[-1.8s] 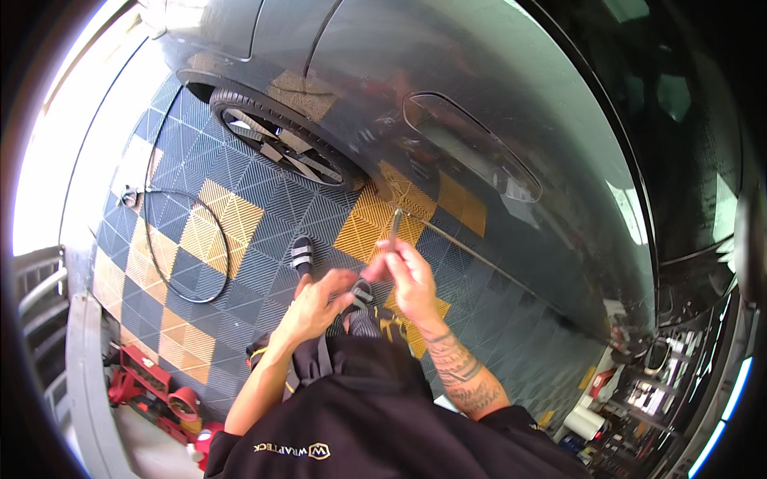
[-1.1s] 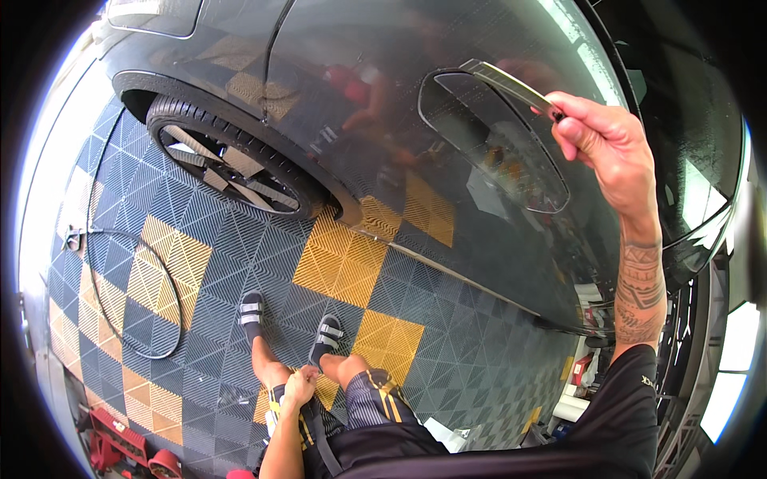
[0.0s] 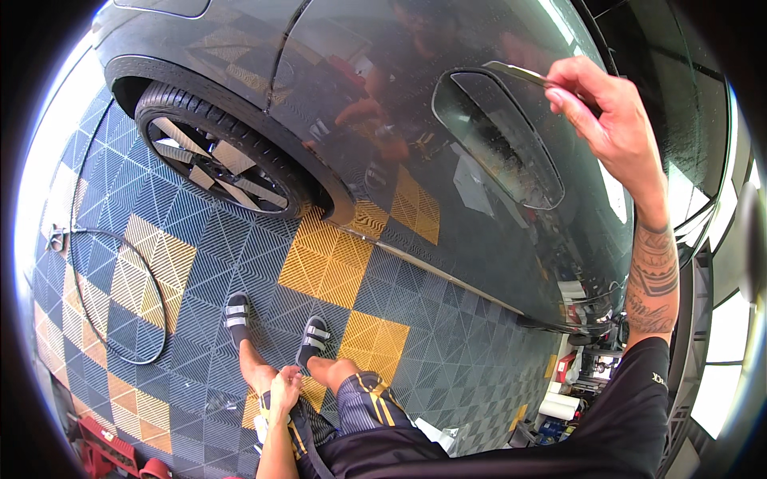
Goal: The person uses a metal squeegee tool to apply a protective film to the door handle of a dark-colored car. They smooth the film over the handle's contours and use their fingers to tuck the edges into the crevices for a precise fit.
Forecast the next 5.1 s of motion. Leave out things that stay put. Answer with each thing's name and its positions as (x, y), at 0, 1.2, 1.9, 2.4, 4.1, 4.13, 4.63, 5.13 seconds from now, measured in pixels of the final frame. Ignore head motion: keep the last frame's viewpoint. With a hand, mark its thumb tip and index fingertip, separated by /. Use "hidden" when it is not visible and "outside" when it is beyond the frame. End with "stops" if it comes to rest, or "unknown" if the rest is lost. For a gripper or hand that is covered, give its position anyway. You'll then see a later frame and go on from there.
silver utility knife: (542, 81) (509, 67) (509, 65) (508, 64) (509, 66) (509, 67) (514, 73) (526, 80)
right hand: (559, 89)/(563, 92) (525, 56)/(535, 72) (528, 62)/(536, 71) (525, 57)/(537, 70) (516, 57)/(542, 74) (516, 57)/(542, 73) (539, 76)/(533, 66) (541, 84)/(553, 80)

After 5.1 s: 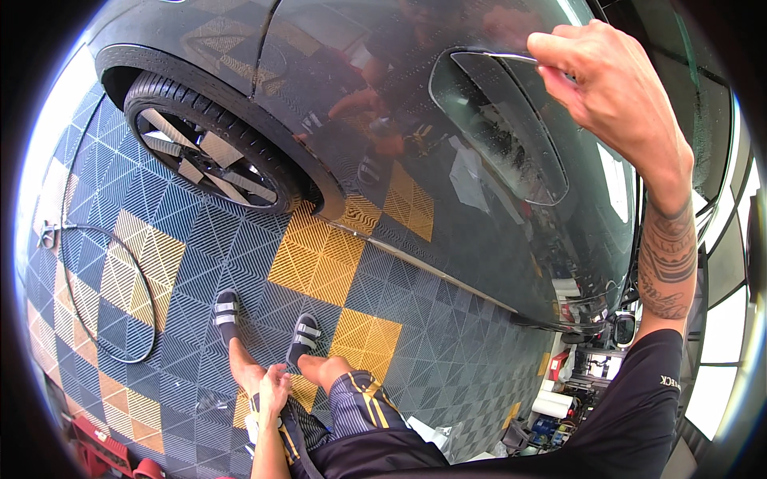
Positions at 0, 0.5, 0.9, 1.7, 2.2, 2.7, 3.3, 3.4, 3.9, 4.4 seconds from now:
silver utility knife: (531, 61) (543, 75) (546, 88) (537, 101) (526, 105) (529, 111) (534, 121) (535, 123) (544, 139) (547, 153)
right hand: (547, 66)/(561, 61) (553, 80)/(573, 81) (553, 92)/(577, 98) (547, 113)/(559, 122) (529, 120)/(544, 133) (533, 125)/(541, 132) (537, 140)/(544, 145) (537, 142)/(544, 144) (543, 155)/(552, 152) (550, 168)/(556, 169)

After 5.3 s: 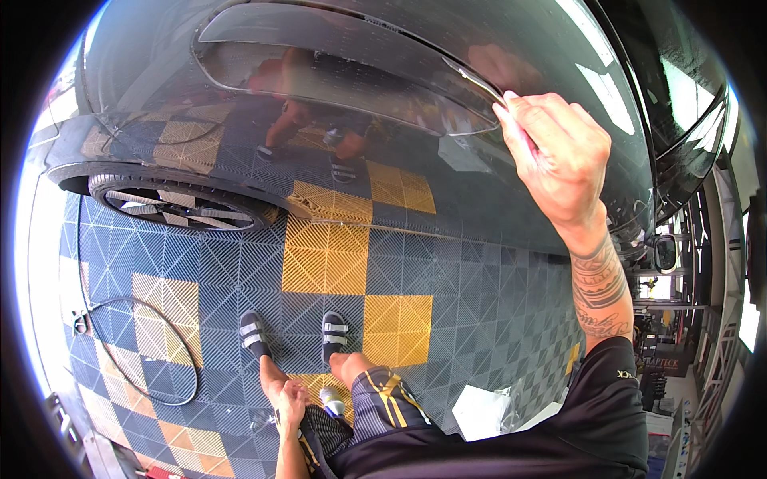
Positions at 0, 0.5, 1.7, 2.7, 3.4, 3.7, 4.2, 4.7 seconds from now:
silver utility knife: (496, 95) (517, 116) (508, 141) (488, 156) (494, 158) (516, 161) (569, 129) (613, 85)
left hand: (298, 389)/(298, 383) (298, 390)/(299, 383) (293, 391)/(294, 385) (288, 388)/(289, 381) (265, 387)/(266, 377) (219, 389)/(222, 379) (186, 414)/(188, 405) (173, 440)/(176, 432)
right hand: (507, 113)/(512, 104) (524, 127)/(529, 122) (505, 149)/(513, 149) (478, 165)/(487, 179) (483, 160)/(492, 180) (512, 148)/(510, 167) (580, 120)/(576, 125) (622, 97)/(626, 95)

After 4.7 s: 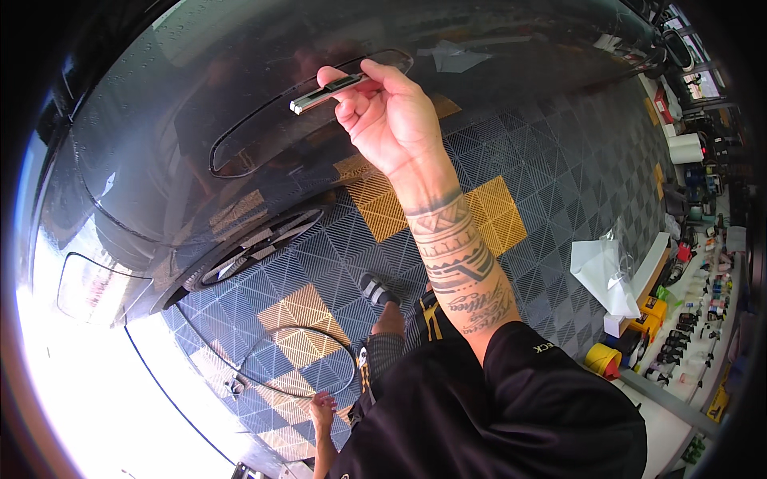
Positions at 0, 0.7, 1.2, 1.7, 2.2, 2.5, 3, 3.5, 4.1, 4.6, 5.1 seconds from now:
silver utility knife: (342, 85) (302, 94) (260, 122) (209, 169) (188, 174) (184, 181) (186, 189) (198, 196) (204, 201) (203, 207) (202, 213)
left hand: (326, 399)/(327, 394) (325, 406)/(326, 401) (329, 412)/(330, 407) (339, 422)/(340, 416) (350, 423)/(349, 417) (354, 425)/(354, 419) stops
right hand: (372, 59)/(360, 75) (326, 63)/(309, 77) (276, 86)/(255, 103) (216, 130)/(201, 151) (191, 136)/(183, 160) (186, 142)/(182, 169) (182, 157)/(184, 184) (189, 170)/(191, 194) (192, 177)/(193, 197) (191, 182)/(191, 203) (191, 189)/(189, 208)

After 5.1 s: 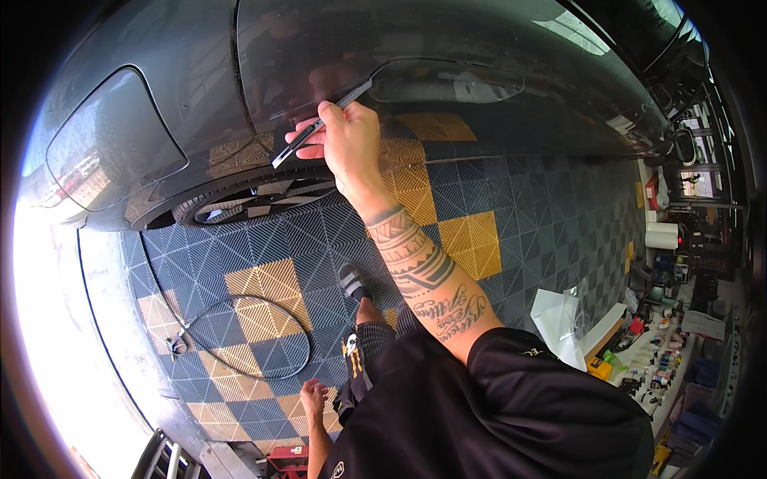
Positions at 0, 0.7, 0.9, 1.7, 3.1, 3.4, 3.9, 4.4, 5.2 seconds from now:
silver utility knife: (320, 122) (328, 228) (313, 304) hidden hidden hidden hidden hidden hidden
left hand: (317, 385)/(318, 380) (306, 364)/(309, 357) (318, 330)/(321, 307) (390, 365)/(388, 363) (339, 105)/(329, 93) (332, 106)/(326, 95) (333, 104)/(324, 98) (329, 105)/(324, 96) (335, 96)/(325, 90)
right hand: (325, 101)/(309, 114) (319, 217)/(318, 226) (306, 321)/(308, 319) (492, 233)/(482, 217) outside outside stops

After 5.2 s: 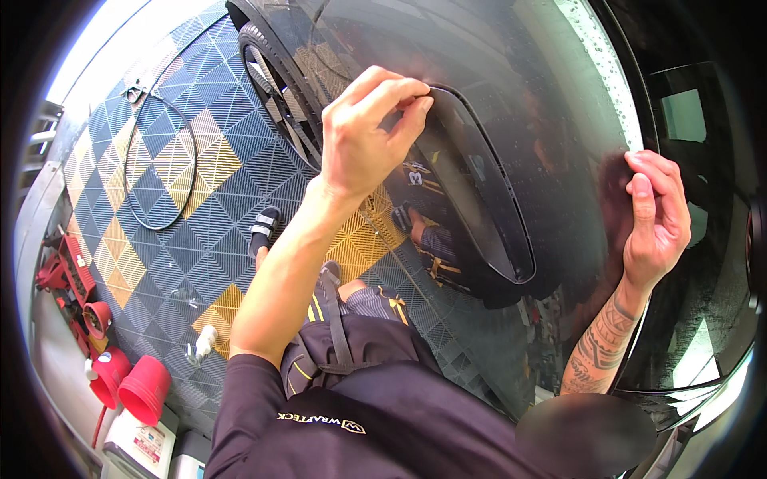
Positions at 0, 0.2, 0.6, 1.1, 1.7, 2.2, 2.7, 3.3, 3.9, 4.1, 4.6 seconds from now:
left hand: (424, 102)/(427, 88) (423, 108)/(423, 94) (419, 102)/(417, 93) (420, 102)/(418, 95) (437, 118)/(424, 104) (434, 115)/(422, 96) (428, 111)/(420, 95) (430, 111)/(423, 100) (435, 115)/(426, 103) (437, 119)/(428, 104) (435, 114)/(425, 96)
right hand: (643, 176)/(633, 158) (638, 174)/(631, 161) (640, 175)/(630, 157) (642, 179)/(633, 162) (644, 188)/(636, 170) (642, 189)/(638, 174) stops

